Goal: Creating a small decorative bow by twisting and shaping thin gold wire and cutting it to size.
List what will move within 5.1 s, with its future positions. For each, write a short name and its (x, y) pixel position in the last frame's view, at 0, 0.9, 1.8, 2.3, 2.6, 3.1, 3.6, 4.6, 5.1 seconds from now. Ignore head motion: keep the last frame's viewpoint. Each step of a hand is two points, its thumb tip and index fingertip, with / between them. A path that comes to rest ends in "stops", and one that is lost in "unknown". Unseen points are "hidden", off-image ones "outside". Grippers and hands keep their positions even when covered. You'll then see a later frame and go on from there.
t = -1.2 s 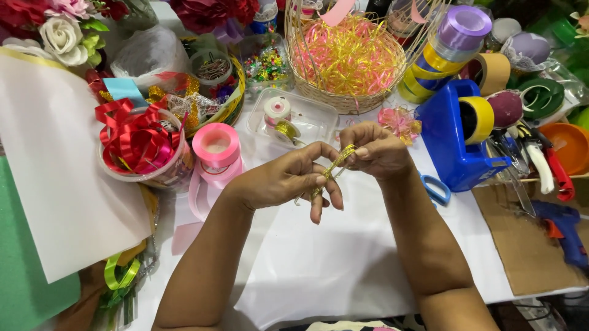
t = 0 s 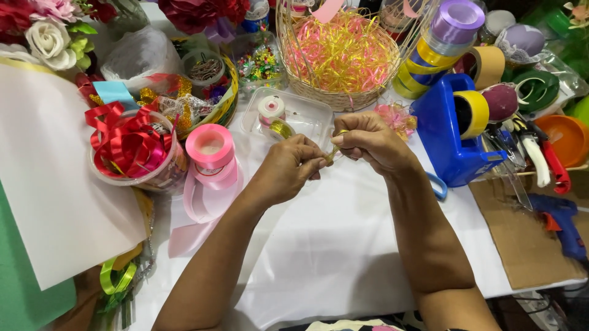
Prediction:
thin gold wire bow: (332, 153) (334, 138) (321, 146) (317, 166) (315, 160) (310, 169) (315, 151) (311, 143) (300, 154)
blue-handled scissors: (436, 186) (436, 186) (436, 186) (436, 186) (436, 186) (436, 186) (436, 186) (436, 186) (417, 175)
left hand: (322, 162)/(329, 156) (323, 146)/(325, 147) (302, 127)/(309, 115) (321, 155)/(328, 154) (316, 158)/(322, 155) (315, 162)/(320, 151) (312, 160)/(317, 153) (310, 148)/(314, 145) (298, 163)/(302, 158)
right hand: (334, 139)/(342, 146) (346, 117)/(336, 106) (329, 134)/(335, 138) (319, 151)/(327, 153) (317, 151)/(324, 152) (315, 153)/(320, 153) (321, 150)/(321, 146) (414, 166)/(415, 167) (422, 199)/(427, 180)

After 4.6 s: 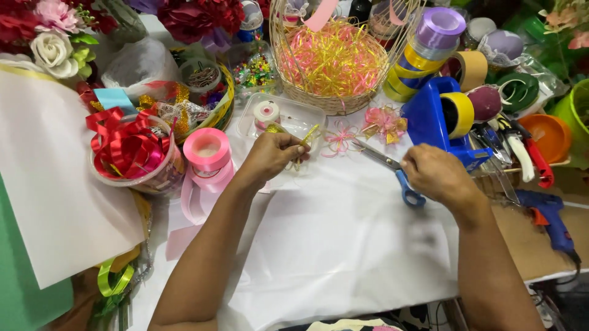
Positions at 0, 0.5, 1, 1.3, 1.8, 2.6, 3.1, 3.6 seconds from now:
thin gold wire bow: (305, 143) (294, 155) (283, 150) (286, 150) (287, 150) (289, 151) (292, 153) (288, 156)
blue-handled scissors: (394, 166) (403, 168) (409, 175) (342, 220) (314, 214) (313, 202) (317, 196) (380, 167)
left hand: (304, 149)/(308, 146) (292, 163)/(296, 158) (280, 158)/(285, 154) (279, 159)/(285, 153) (279, 160)/(285, 153) (280, 161)/(285, 157) (281, 163)/(287, 159) (289, 160)/(296, 156)
right hand: (404, 164)/(406, 165) (414, 197)/(418, 178) (427, 206)/(416, 194) (373, 245)/(350, 247) (350, 231)/(331, 241) (348, 216)/(329, 227) (348, 210)/(336, 222) (390, 192)/(395, 197)

